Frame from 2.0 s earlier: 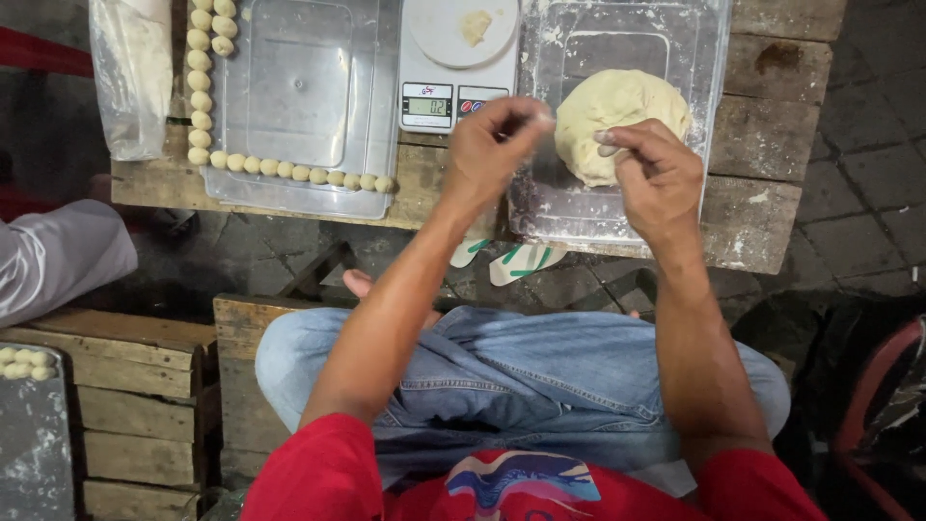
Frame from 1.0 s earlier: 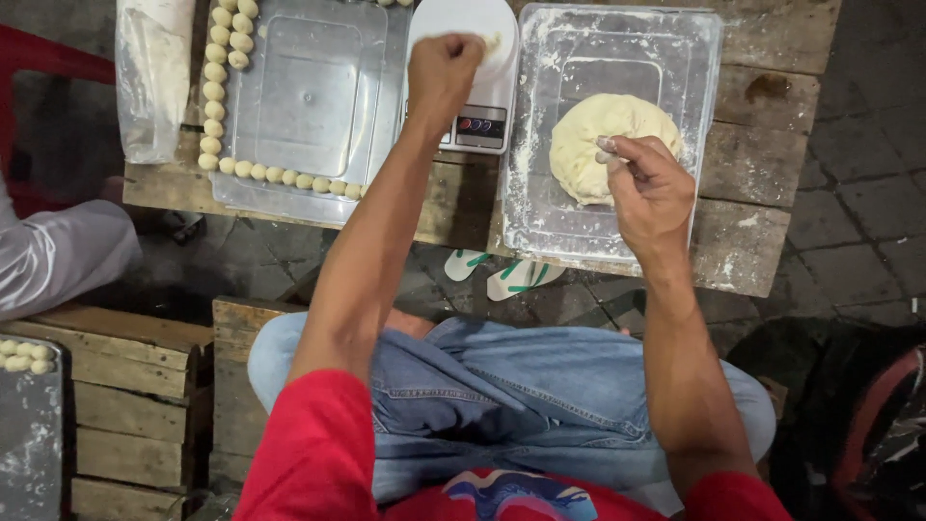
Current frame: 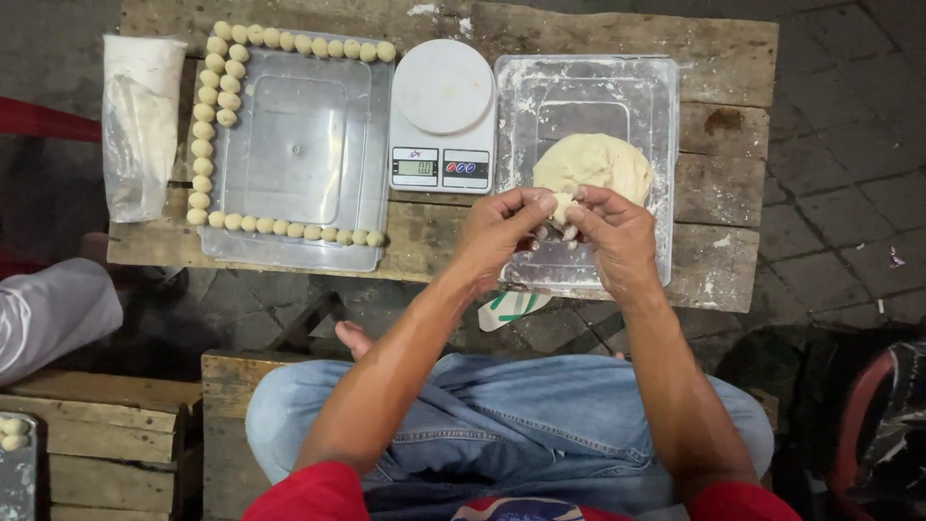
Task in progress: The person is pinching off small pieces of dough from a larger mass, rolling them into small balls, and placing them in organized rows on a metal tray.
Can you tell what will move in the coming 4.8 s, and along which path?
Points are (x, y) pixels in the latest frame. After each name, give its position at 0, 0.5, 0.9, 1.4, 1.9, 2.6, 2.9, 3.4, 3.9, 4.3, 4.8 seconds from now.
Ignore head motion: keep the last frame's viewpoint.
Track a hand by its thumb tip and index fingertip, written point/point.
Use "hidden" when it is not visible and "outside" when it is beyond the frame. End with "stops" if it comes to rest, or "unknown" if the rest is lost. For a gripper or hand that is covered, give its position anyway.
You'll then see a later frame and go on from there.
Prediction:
left hand: (552, 199)/(553, 201) (565, 209)/(560, 204) (562, 203)/(557, 204) (554, 206)/(546, 194) (557, 204)/(566, 181) (577, 240)/(591, 252) (505, 234)/(542, 193) (523, 297)/(582, 209) (558, 209)/(585, 228) (573, 223)/(586, 226) (535, 178)/(575, 159)
right hand: (572, 209)/(578, 194) (565, 211)/(579, 205) (563, 212)/(569, 203) (553, 217)/(564, 194) (562, 211)/(566, 196) (571, 219)/(564, 174) (542, 277)/(531, 190) (511, 289)/(501, 214) (570, 230)/(573, 163) (562, 234)/(570, 167) (517, 241)/(516, 197)

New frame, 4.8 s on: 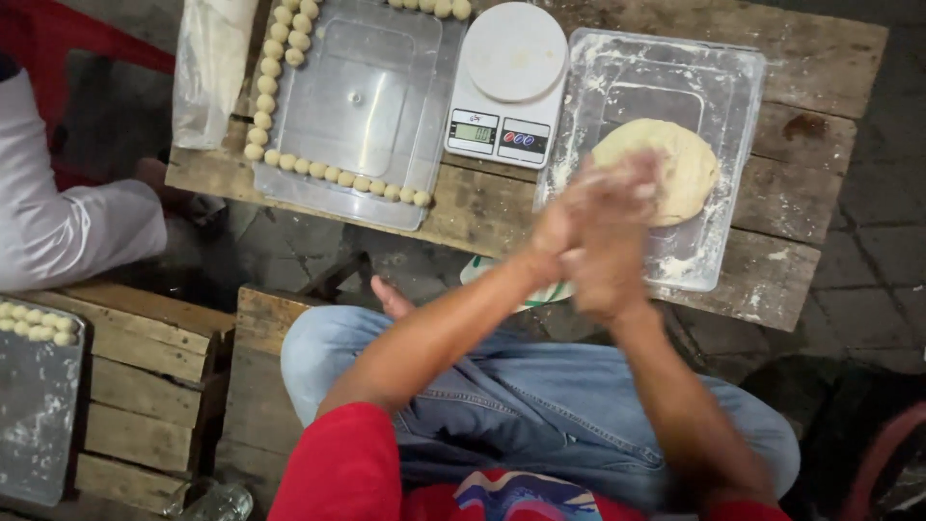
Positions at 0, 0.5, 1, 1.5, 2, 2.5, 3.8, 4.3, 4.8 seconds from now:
small dough piece rolled into a ball: hidden hidden hidden hidden (440, 283) outside hidden (270, 173) (291, 55)
left hand: (600, 162)/(646, 147) (563, 155)/(617, 135) (604, 216)/(617, 216) (563, 197)/(567, 190) (454, 269)/(448, 251) outside (233, 395)/(220, 369) (287, 169)/(272, 156) (298, 70)/(288, 44)
right hand: (568, 226)/(576, 179) (532, 269)/(546, 209) (601, 208)/(621, 150) (736, 265)/(789, 244) (760, 356)/(787, 343) (819, 483)/(844, 458) (826, 462)/(791, 419) (748, 360)/(710, 325) (762, 342)/(727, 305)

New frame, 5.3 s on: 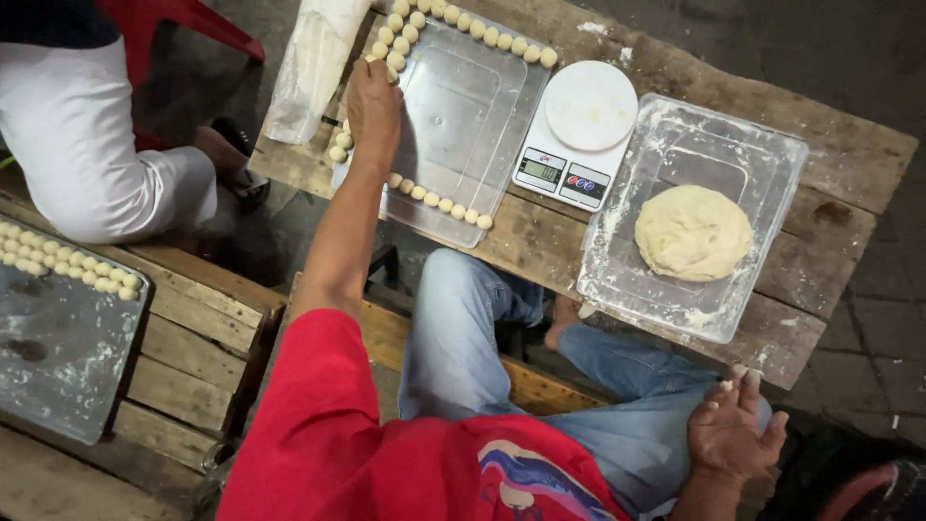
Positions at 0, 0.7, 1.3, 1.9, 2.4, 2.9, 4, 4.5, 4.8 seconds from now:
small dough piece rolled into a ball: hidden hidden hidden hidden hidden (710, 288) (689, 314) (670, 317) (637, 282)
left hand: (391, 94)/(385, 74) (397, 89)/(388, 75) (393, 78)/(377, 76) (619, 328)/(623, 299) (638, 323)/(644, 302) (637, 306)/(645, 289) (635, 303)/(636, 286) (688, 361)/(680, 319) (646, 301)/(642, 284)
right hand: (781, 420)/(755, 376) (785, 407)/(751, 365) (786, 421)/(753, 374) (708, 339)/(715, 338) (704, 299)/(743, 282) (701, 300)/(720, 292) (702, 323)/(717, 321) (745, 358)/(731, 322) (746, 348)/(743, 321)

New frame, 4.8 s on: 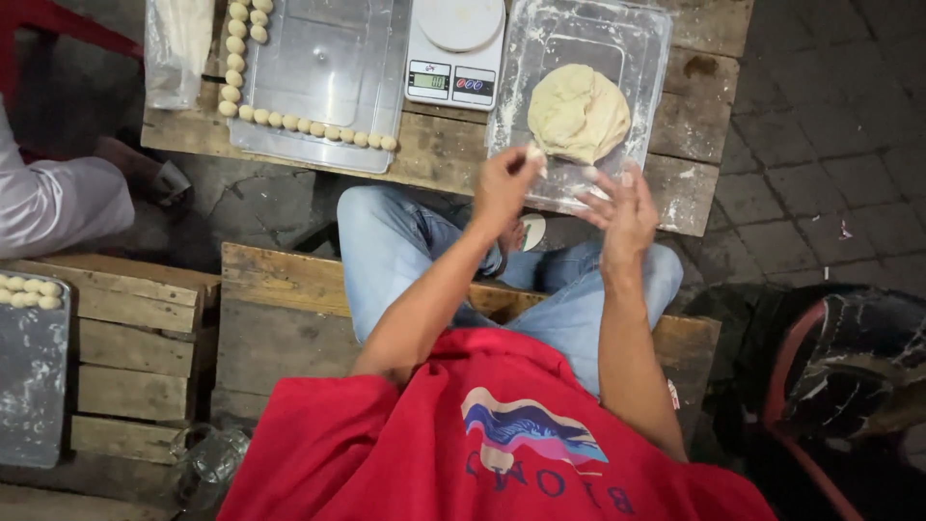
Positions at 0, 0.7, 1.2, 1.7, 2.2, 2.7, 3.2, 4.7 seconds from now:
small dough piece rolled into a ball: (534, 155) (490, 67) (460, 8) (460, 8) (460, 8) (460, 8) (460, 8) (546, 218)
tiny scrap of dough: hidden hidden hidden (587, 152) (550, 171) hidden hidden hidden
left hand: (539, 160)/(534, 148) outside (523, 204)/(525, 179) (522, 198)/(522, 192) (559, 177)/(553, 153) (493, 59)/(492, 53) outside/(456, 0) (540, 241)/(552, 232)
right hand: (633, 177)/(631, 162) (588, 196)/(587, 191) (567, 155)/(595, 143) (584, 157)/(596, 150) (566, 165)/(555, 170) (580, 176)/(565, 178) (561, 182)/(551, 183) (549, 235)/(551, 224)

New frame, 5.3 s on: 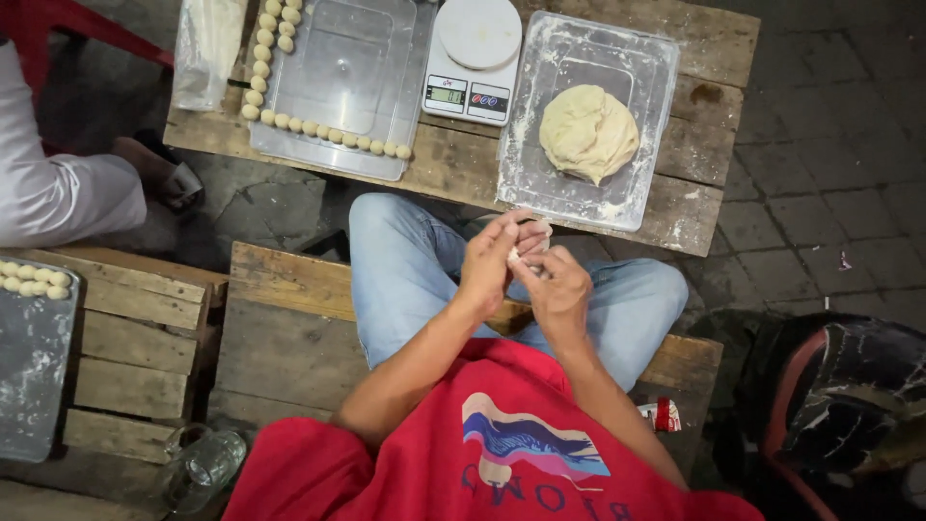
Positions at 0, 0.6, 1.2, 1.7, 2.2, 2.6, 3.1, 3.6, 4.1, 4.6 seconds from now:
small dough piece rolled into a ball: (524, 253) hidden hidden hidden hidden hidden hidden hidden hidden (337, 102)
left hand: (511, 227)/(525, 211) (496, 230)/(523, 201) (470, 193)/(535, 161) (495, 188)/(532, 201) (486, 177)/(543, 147) (550, 201)/(551, 150) (528, 228)/(561, 202) (502, 214)/(529, 207) (519, 224)/(532, 181) (347, 100)/(334, 86)
right hand: (510, 262)/(521, 262) (496, 265)/(503, 190) (466, 287)/(457, 209) (527, 196)/(540, 134) (490, 261)/(489, 201) (543, 199)/(536, 141) (479, 231)/(473, 168) (510, 256)/(503, 199) (504, 234)/(509, 177) (646, 243)/(654, 220)

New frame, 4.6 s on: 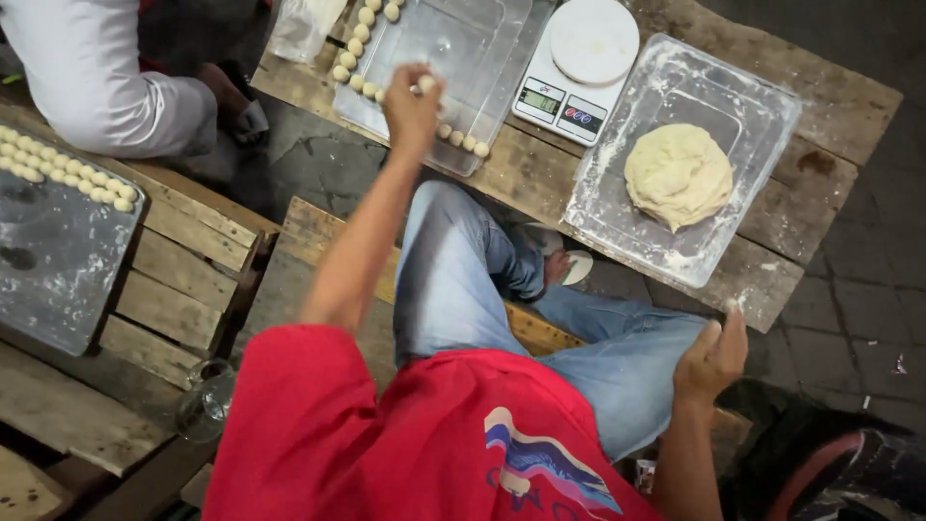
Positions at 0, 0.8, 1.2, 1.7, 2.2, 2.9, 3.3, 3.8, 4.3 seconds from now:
small dough piece rolled into a ball: (425, 84) (396, 40) (380, 17) stops
left hand: (437, 87)/(428, 70) (374, 6)/outside (394, 11)/outside outside outside (387, 45)/(378, 36) (412, 67)/(397, 42) (381, 30)/(379, 15) (386, 25)/(388, 2)
right hand: (713, 327)/(731, 306) (707, 285)/(723, 273) (708, 292)/(723, 277) (709, 295)/(724, 279) (707, 293)/(718, 274) (708, 300)/(724, 284) stops

